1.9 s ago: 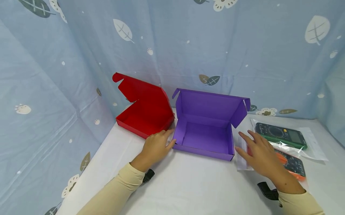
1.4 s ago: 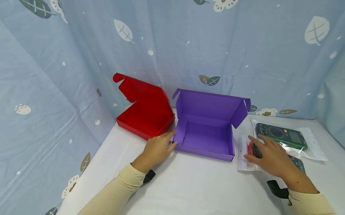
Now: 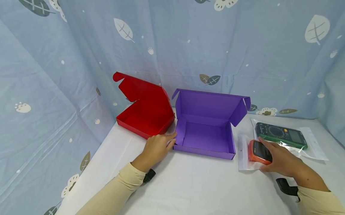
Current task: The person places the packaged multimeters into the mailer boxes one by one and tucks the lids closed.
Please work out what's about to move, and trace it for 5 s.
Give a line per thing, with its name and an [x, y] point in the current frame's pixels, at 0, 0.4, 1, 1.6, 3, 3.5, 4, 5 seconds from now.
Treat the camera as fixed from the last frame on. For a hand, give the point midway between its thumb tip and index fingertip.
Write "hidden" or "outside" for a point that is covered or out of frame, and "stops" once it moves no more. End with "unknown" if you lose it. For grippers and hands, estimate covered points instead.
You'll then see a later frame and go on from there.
orange multimeter in plastic bag: [277, 159] [276, 159] [276, 159] [276, 159] [275, 158] [275, 159] [275, 158] [268, 159]

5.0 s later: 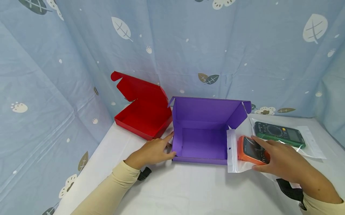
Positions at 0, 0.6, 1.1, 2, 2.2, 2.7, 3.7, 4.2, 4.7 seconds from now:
orange multimeter in plastic bag: [267, 158] [258, 159] [245, 156] [221, 146] [218, 144] [215, 143] [209, 137] stops
right hand: [253, 155] [244, 156] [232, 152] [211, 144] [208, 142] [205, 142] [199, 136] stops

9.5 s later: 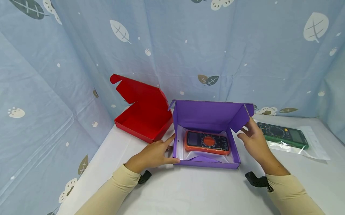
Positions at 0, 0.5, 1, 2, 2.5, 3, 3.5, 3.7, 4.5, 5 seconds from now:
purple mailer box: [206, 130] [206, 130] [206, 130] [204, 131] [204, 131] [204, 132] [204, 132] [204, 132] [205, 137] [205, 137]
left hand: [176, 149] [176, 149] [176, 149] [173, 136] [173, 137] [173, 137] [173, 137] [174, 136] [171, 138] [167, 130]

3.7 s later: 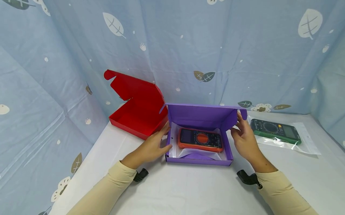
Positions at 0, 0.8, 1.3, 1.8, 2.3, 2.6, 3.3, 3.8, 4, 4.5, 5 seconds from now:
purple mailer box: [199, 128] [200, 134] [200, 134] [200, 136] [200, 141] [199, 142] [199, 143] [199, 145] stops
left hand: [170, 133] [167, 135] [162, 127] [161, 127] [161, 129] [162, 132] [165, 134] [175, 143] [176, 145] [177, 148] [177, 149]
right hand: [233, 119] [231, 123] [233, 123] [231, 125] [230, 128] [228, 131] [226, 135] [224, 137] [224, 137] [224, 139] [221, 141]

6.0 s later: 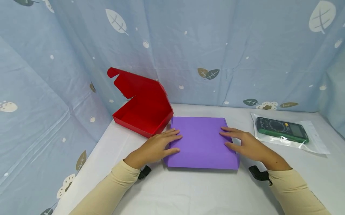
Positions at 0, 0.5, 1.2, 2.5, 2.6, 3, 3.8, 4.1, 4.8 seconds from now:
left hand: [179, 145] [179, 145] [179, 146] [178, 149] [178, 149] [178, 149] [180, 156] stops
right hand: [222, 139] [222, 140] [221, 139] [222, 140] [221, 140] [222, 140] [221, 141] [221, 141] [218, 154]

